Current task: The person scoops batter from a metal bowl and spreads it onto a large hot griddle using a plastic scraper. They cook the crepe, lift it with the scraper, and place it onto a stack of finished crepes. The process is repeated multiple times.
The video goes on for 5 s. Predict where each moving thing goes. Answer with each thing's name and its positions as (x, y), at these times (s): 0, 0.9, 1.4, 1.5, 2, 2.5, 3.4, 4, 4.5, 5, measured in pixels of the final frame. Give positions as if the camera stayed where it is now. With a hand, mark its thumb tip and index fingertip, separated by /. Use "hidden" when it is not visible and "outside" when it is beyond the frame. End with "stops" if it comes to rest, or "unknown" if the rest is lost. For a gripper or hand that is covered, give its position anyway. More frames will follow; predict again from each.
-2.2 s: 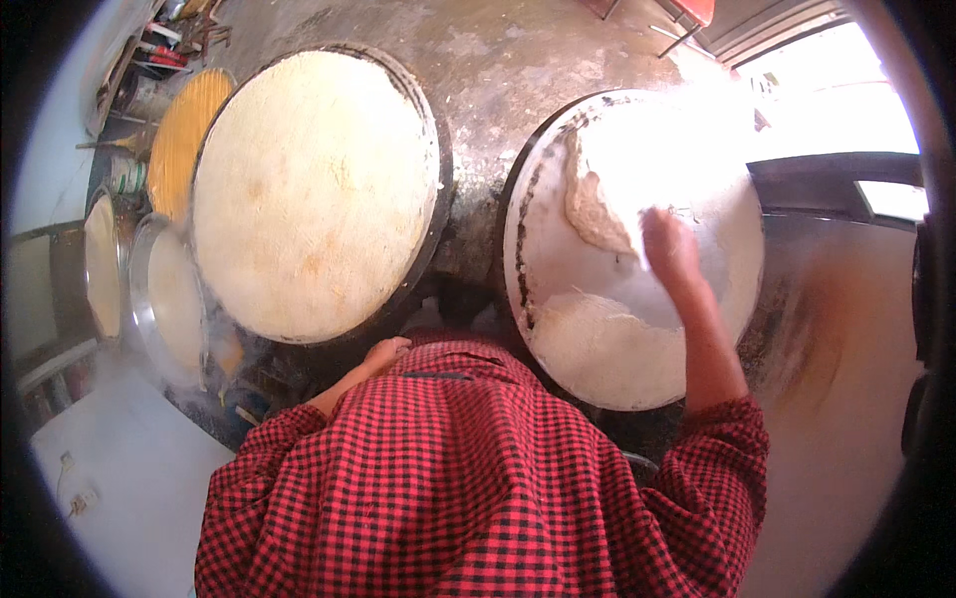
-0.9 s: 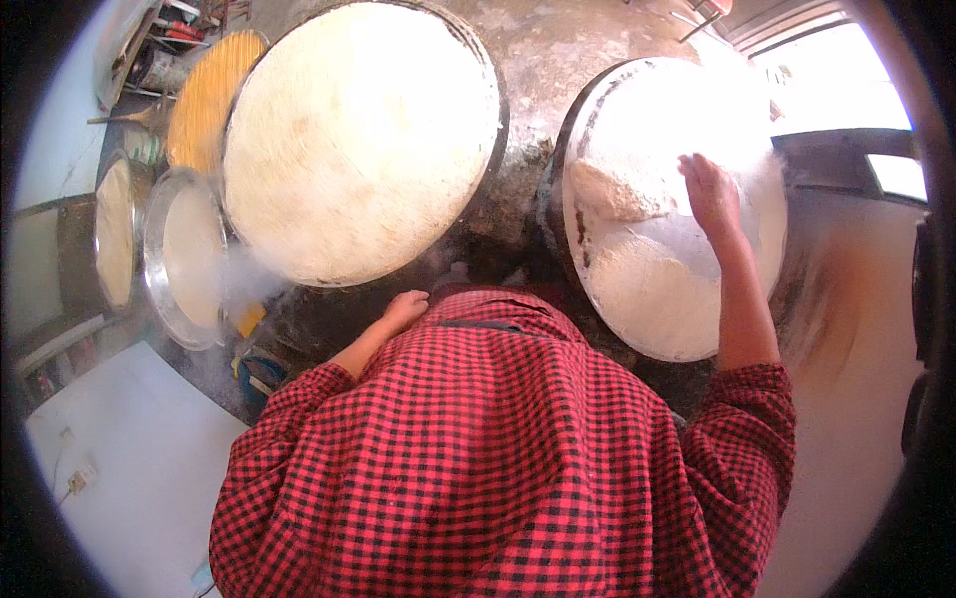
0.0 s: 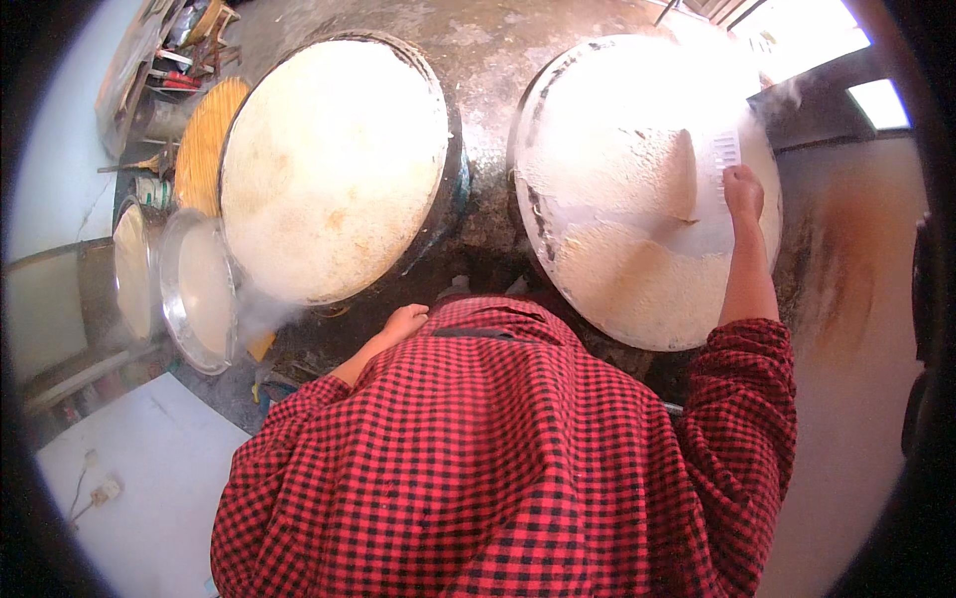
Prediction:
white slotted plastic scraper: (720, 161) (717, 176) (710, 174) (660, 170) (753, 222) (775, 241) (668, 207) (630, 211) (624, 217) (618, 211)
right hand: (722, 163)/(721, 168) (731, 185)/(729, 188) (724, 186)/(722, 183) (678, 150)/(675, 148) (760, 231)/(761, 231) (779, 249)/(780, 247) (684, 246)/(686, 241) (651, 244)/(656, 237) (636, 241)/(643, 244) (621, 236)/(626, 240)

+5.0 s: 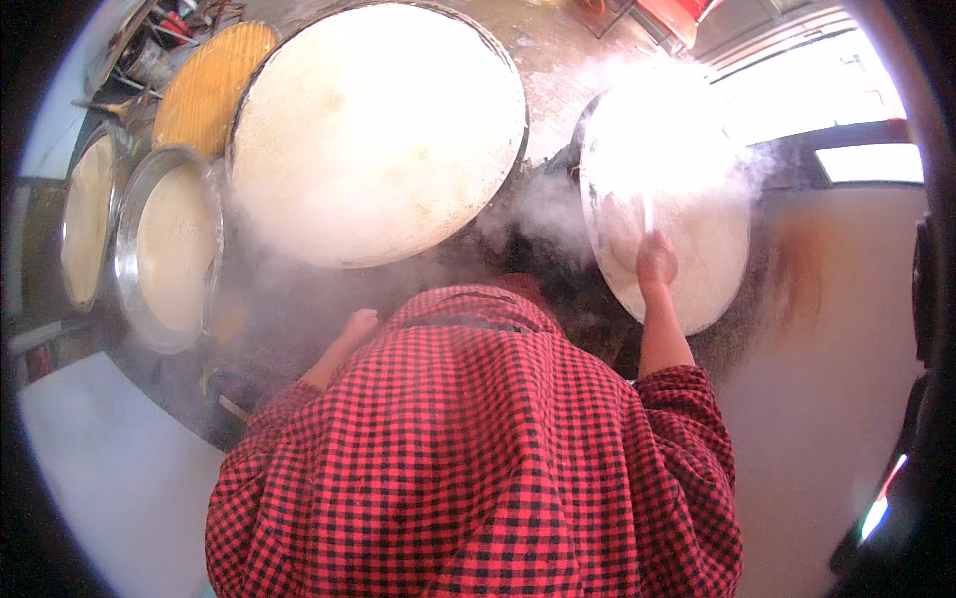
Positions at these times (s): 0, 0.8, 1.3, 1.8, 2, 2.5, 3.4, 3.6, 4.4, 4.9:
white slotted plastic scraper: (647, 217) (644, 252) (533, 221) (125, 184) (238, 117) (657, 249) (668, 251) (625, 261) (611, 226) (626, 156)
left hand: (375, 320)/(374, 323) (379, 343)/(382, 337) (350, 357)/(353, 350) (317, 383)/(322, 380) (322, 387)/(327, 385) (337, 349)/(340, 344) (385, 318)/(383, 314) (377, 315)/(376, 311) (357, 336)/(357, 337) (403, 313)/(409, 312)
right hand: (649, 236)/(650, 241) (663, 242)/(660, 233) (551, 221)/(541, 214) (138, 180)/(137, 171) (258, 104)/(254, 105) (659, 263)/(658, 255) (669, 280)/(666, 278) (628, 292)/(628, 287) (648, 211)/(642, 206) (628, 158)/(624, 155)

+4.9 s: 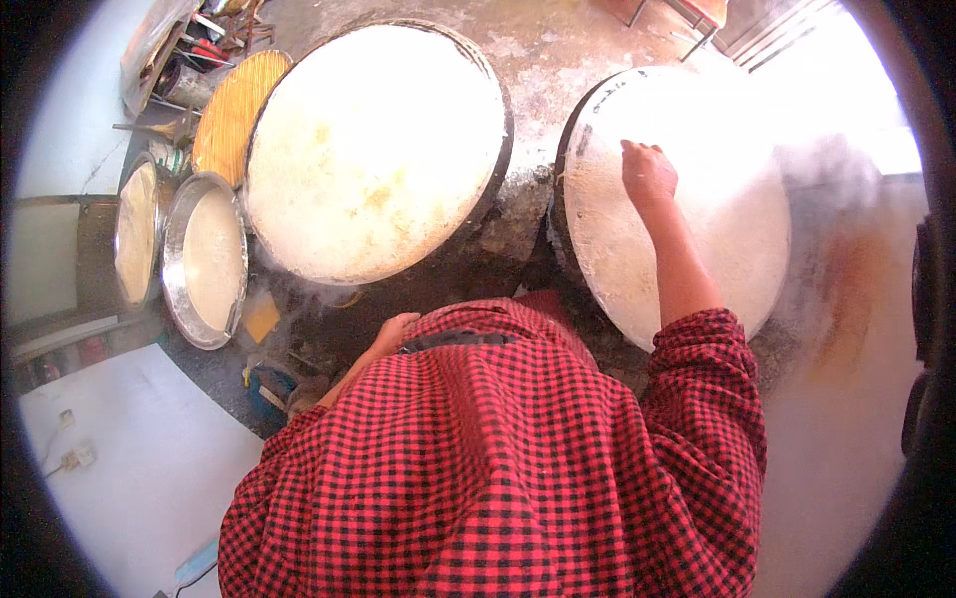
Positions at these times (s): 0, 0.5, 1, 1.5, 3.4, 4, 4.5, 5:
white slotted plastic scraper: (627, 154) (660, 183) (710, 182) (706, 193) (743, 170) (533, 157) (402, 98) (345, 167)
left hand: (411, 319)/(419, 318) (407, 329)/(410, 326) (424, 324)/(427, 320) (440, 312)/(447, 313) (439, 320)/(440, 324) (404, 341)/(408, 339) (342, 410)/(341, 405) (315, 379)/(316, 372)
right hand: (628, 157)/(626, 153) (666, 171)/(667, 165) (695, 184)/(694, 185) (725, 177)/(721, 179) (741, 186)/(743, 182) (554, 157)/(555, 155) (409, 91)/(418, 87) (381, 169)/(364, 164)

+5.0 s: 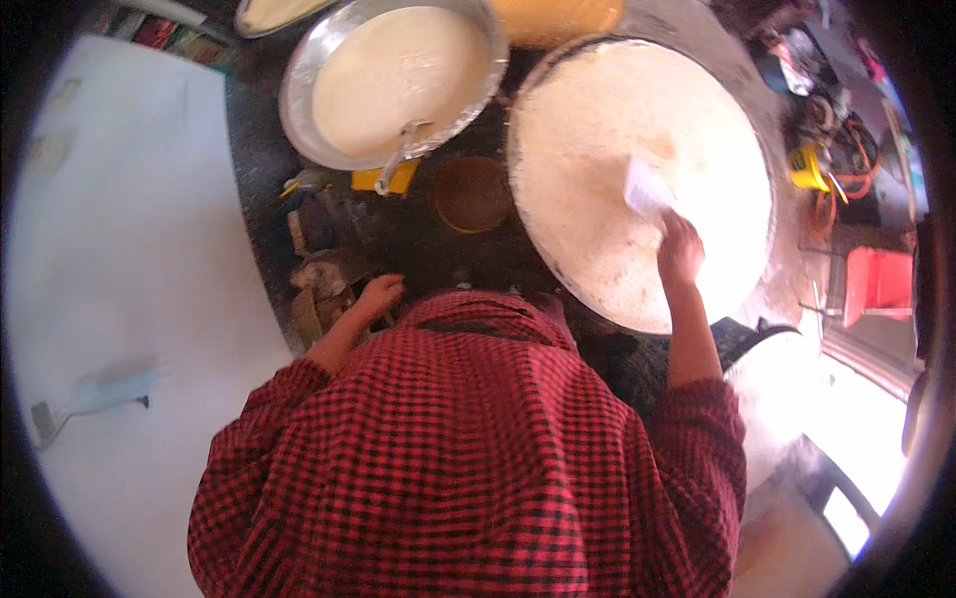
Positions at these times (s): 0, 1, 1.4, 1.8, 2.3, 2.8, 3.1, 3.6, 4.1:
white slotted plastic scraper: (648, 190) (418, 501) (349, 506) (363, 481) hidden hidden hidden hidden hidden
yellow scraper with metal edge: (382, 178) (385, 195) (395, 165) (436, 284) (445, 358) (541, 343) (577, 328) (681, 358) (767, 244)
left hand: (401, 289)/(401, 278) (369, 182)/(370, 191) (367, 169)/(372, 176) (410, 260)/(414, 260) (431, 326)/(435, 325) (394, 231)/(398, 233) (382, 203)/(387, 206) (376, 216)/(373, 222) (371, 288)/(368, 287)
right hand: (672, 233)/(666, 212) (432, 513)/(431, 514) (353, 518)/(351, 517) (345, 485)/(352, 488) (420, 437)/(454, 440) (545, 350)/(558, 351) (590, 344)/(592, 350) (689, 355)/(684, 357) (780, 238)/(777, 242)

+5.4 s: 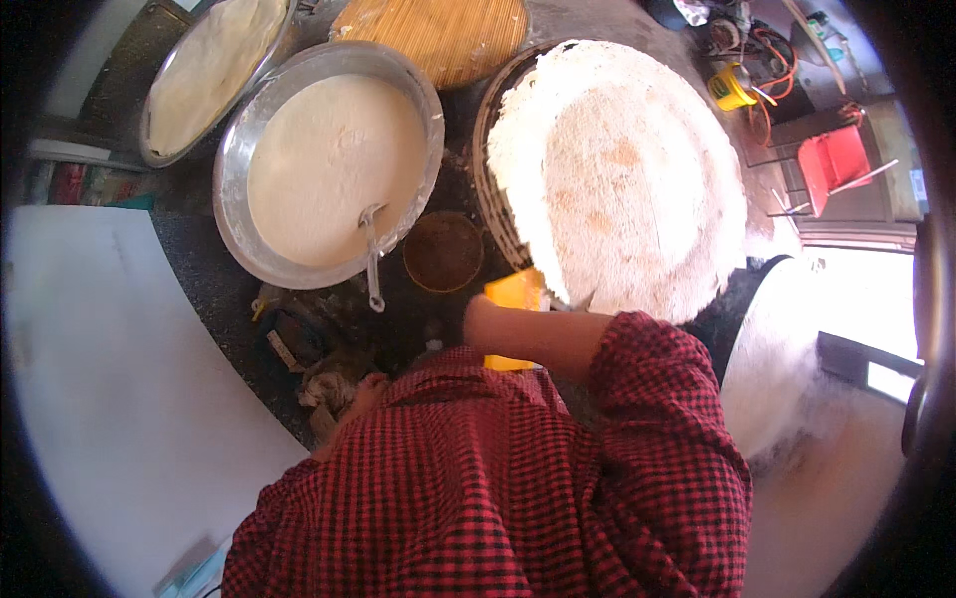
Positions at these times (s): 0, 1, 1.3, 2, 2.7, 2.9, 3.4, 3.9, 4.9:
yellow scraper with metal edge: (515, 303) (494, 283) (618, 141) (667, 93) (677, 354) (598, 341) (536, 284) (564, 307) (605, 278)
large thin cooked crepe: (620, 179) (620, 179) (620, 179) (620, 179) (620, 179) (620, 179) (623, 177) (641, 161) (671, 150)
left hand: (383, 380)/(384, 374) (377, 373)/(378, 372) (390, 385)/(389, 384) (395, 411)/(390, 408) (464, 264)/(474, 256) (473, 249)/(485, 225) (563, 233)/(567, 228) (607, 177)/(599, 174) (689, 112)/(683, 99)
right hand: (483, 346)/(476, 339) (516, 277)/(516, 260) (641, 171)/(643, 140) (687, 105)/(686, 103) (688, 365)/(687, 361) (609, 343)/(612, 339) (545, 296)/(555, 290) (570, 324)/(577, 315) (609, 291)/(612, 284)

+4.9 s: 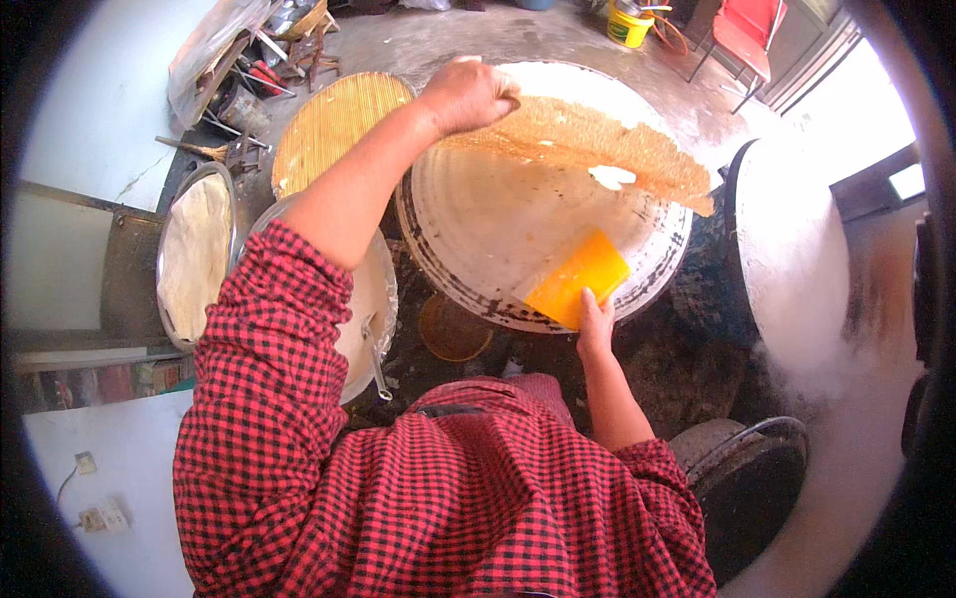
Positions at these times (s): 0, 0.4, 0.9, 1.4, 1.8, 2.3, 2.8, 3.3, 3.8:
yellow scraper with metal edge: (577, 280) (587, 278) (546, 185) (589, 167) (523, 353) (549, 436) (529, 421) (474, 398) (472, 405)
large thin cooked crepe: (568, 132) (573, 111) (584, 124) (594, 123) (522, 199) (510, 222) (316, 184) (202, 224) (218, 257)
left hand: (515, 106)/(505, 98) (532, 67)/(522, 58) (519, 88)/(511, 79) (526, 118)/(527, 112) (531, 279)/(534, 273) (451, 175)/(465, 167) (130, 164)/(148, 144) (122, 256)/(128, 247) (198, 324)/(203, 320)
right hand: (585, 289)/(589, 281) (598, 290)/(603, 280) (554, 206)/(543, 189) (597, 181)/(603, 176) (538, 392)/(540, 375) (553, 451)/(563, 440) (535, 433)/(544, 421) (473, 412)/(486, 398) (465, 420)/(476, 407)

